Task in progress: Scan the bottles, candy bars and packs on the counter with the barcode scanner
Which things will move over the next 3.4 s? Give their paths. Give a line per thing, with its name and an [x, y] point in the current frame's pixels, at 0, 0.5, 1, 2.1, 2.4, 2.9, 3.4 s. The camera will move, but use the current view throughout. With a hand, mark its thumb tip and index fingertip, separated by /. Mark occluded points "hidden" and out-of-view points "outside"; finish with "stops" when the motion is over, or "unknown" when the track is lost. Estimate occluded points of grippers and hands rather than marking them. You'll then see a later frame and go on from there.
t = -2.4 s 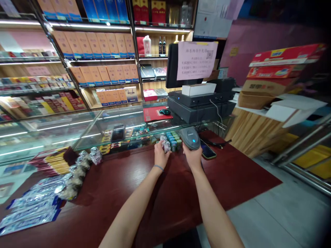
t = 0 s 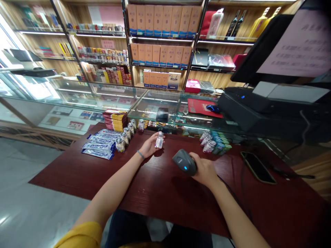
gray barcode scanner: [185, 163] [193, 157] [200, 151] [262, 149] [264, 151] [259, 149] [224, 146]
small pink-label bottle: [160, 141] [160, 140] [161, 139] [214, 152] stops
left hand: [159, 136]/[161, 133] [158, 136]/[160, 132] [162, 138]/[158, 131] [214, 155]/[214, 146] [214, 156]/[215, 146] [211, 156]/[204, 140] [155, 132]/[150, 127]

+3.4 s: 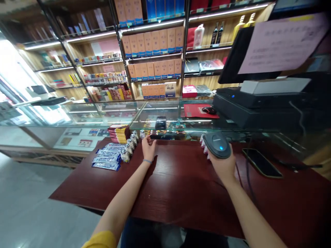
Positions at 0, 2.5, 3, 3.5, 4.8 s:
gray barcode scanner: [217, 145] hidden hidden hidden [242, 140]
small pink-label bottle: [143, 135] hidden [164, 147] [177, 151] [216, 160]

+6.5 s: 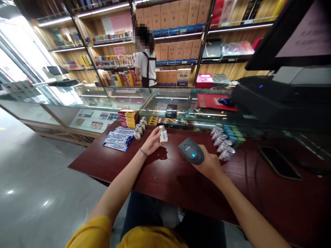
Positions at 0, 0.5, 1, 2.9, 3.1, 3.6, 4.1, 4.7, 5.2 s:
gray barcode scanner: [191, 152] [196, 150] [201, 147] [262, 136] [237, 137] [197, 146] [192, 150] [184, 162] [202, 154]
small yellow-label bottle: [163, 134] [168, 136] [169, 135] [209, 130] stops
small yellow-label bottle: [138, 134] [138, 134] [138, 134] [138, 134] [138, 134] [134, 133] [137, 132] [156, 142] [156, 142]
left hand: [161, 134]/[161, 127] [168, 130]/[169, 129] [169, 132]/[169, 130] [190, 136]/[187, 128] [174, 138]/[171, 131] [138, 134]/[132, 128] [140, 137]/[136, 129] [155, 145]/[155, 132] [155, 145]/[155, 132]

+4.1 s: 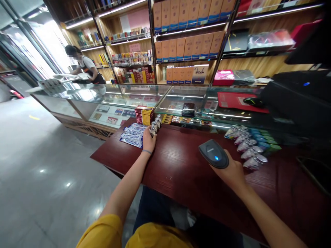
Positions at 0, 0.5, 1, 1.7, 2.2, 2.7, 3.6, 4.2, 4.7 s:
gray barcode scanner: [214, 154] [204, 165] [226, 160] [262, 151] [313, 150] [313, 150] [253, 145] [215, 151] [208, 152]
small yellow-label bottle: [153, 130] [173, 142] [174, 142] [202, 135] [233, 135] stops
left hand: [155, 135]/[152, 126] [172, 145]/[172, 131] [173, 145]/[172, 131] [205, 133]/[204, 131] [234, 140]/[234, 130] [231, 140]/[232, 129] [181, 128]/[178, 123] [157, 128]/[150, 121] [158, 129]/[153, 121]
right hand: [212, 160]/[217, 154] [211, 171]/[206, 159] unknown

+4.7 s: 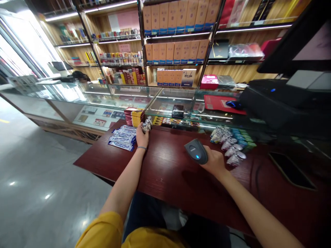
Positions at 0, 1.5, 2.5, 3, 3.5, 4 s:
gray barcode scanner: [196, 152] [204, 148] [281, 137] [285, 139] [270, 136] [217, 138]
small yellow-label bottle: [145, 127] [183, 133] [221, 139] [224, 141] [226, 144] hidden
left hand: [148, 130]/[143, 122] [182, 131]/[182, 128] [219, 142]/[216, 134] [220, 146]/[218, 137] [193, 131]/[189, 122] [151, 126]/[146, 120]
right hand: [198, 154]/[198, 148] [204, 155]/[206, 146] [265, 142]/[267, 142] [270, 143]/[269, 144] [254, 142]/[257, 141] [210, 145]/[212, 139]

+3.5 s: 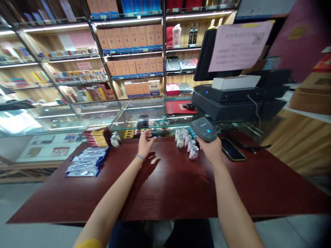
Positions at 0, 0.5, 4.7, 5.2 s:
gray barcode scanner: [204, 129] [171, 139] [207, 128] [181, 132]
small yellow-label bottle: [115, 141] [111, 141] [184, 147] hidden
left hand: [155, 137]/[151, 130] [116, 142]/[109, 137] [183, 151]/[178, 143] [140, 142]/[134, 137]
right hand: [195, 136]/[199, 135] [167, 148]/[169, 142] [198, 134]/[200, 131] [174, 139]/[178, 133]

